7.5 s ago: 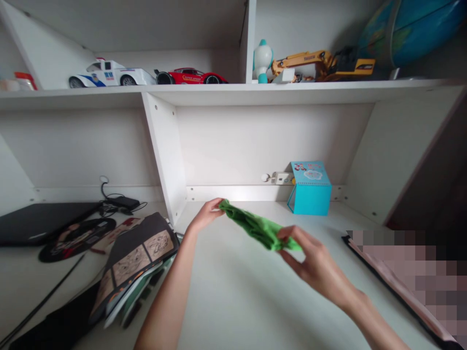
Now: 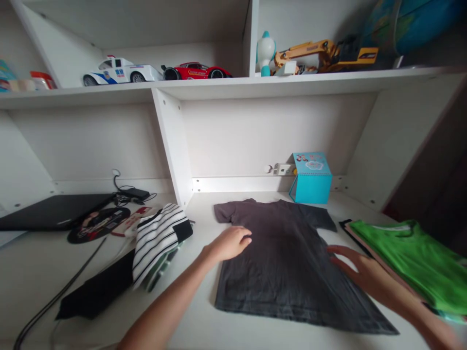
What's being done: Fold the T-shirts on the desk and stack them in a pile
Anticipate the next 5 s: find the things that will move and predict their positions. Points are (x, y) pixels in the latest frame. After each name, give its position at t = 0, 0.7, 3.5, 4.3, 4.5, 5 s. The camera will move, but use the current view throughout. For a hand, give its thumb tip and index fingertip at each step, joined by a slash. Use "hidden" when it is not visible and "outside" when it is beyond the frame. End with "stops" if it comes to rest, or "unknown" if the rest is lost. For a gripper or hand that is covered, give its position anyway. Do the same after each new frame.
dark gray printed T-shirt: (285, 261) (268, 261) (291, 259) (287, 259) (285, 258) (283, 262)
left hand: (250, 243)/(254, 236) (236, 214)/(235, 211) (250, 221)/(248, 212) (247, 217)/(246, 209) stops

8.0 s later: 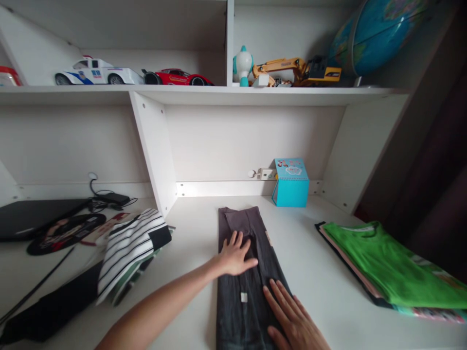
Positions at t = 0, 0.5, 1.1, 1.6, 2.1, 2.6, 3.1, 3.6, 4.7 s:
dark gray printed T-shirt: (248, 272) (249, 279) (257, 270) (253, 257) (253, 227) (251, 248) (267, 259) (271, 264) (294, 267)
left hand: (256, 259)/(248, 238) outside/(241, 333) (229, 249)/(233, 251) (227, 225)/(229, 224) (228, 209)/(231, 204) (215, 227)/(221, 217) (228, 233)/(232, 224) (249, 254)/(249, 241) (268, 271)/(273, 256)
right hand: (270, 327)/(263, 292) outside/(276, 313) (286, 253)/(282, 248) (267, 226)/(270, 228) (272, 207)/(276, 207) (283, 259)/(273, 252) (248, 275)/(242, 262) (266, 257)/(272, 241) (321, 265)/(313, 259)

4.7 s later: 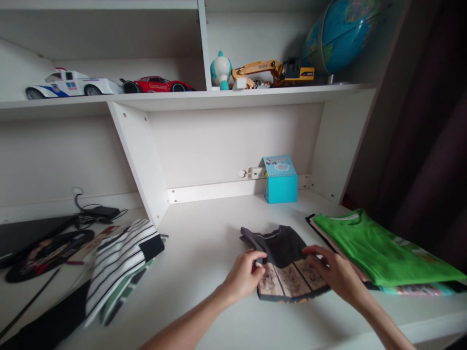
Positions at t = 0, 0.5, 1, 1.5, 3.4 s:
dark gray printed T-shirt: (285, 262) (384, 230) (379, 241) (336, 236) (336, 236)
white T-shirt with black stripes: (123, 259) (123, 259) (123, 259) (123, 259) (245, 237)
left hand: (262, 270)/(266, 254) (367, 248)/(357, 219) (299, 273)/(301, 266) (203, 257)/(207, 262) (208, 264)/(211, 253)
right hand: (311, 258)/(305, 252) (423, 230)/(410, 221) (359, 256)/(352, 243) (324, 243)/(321, 243) unknown

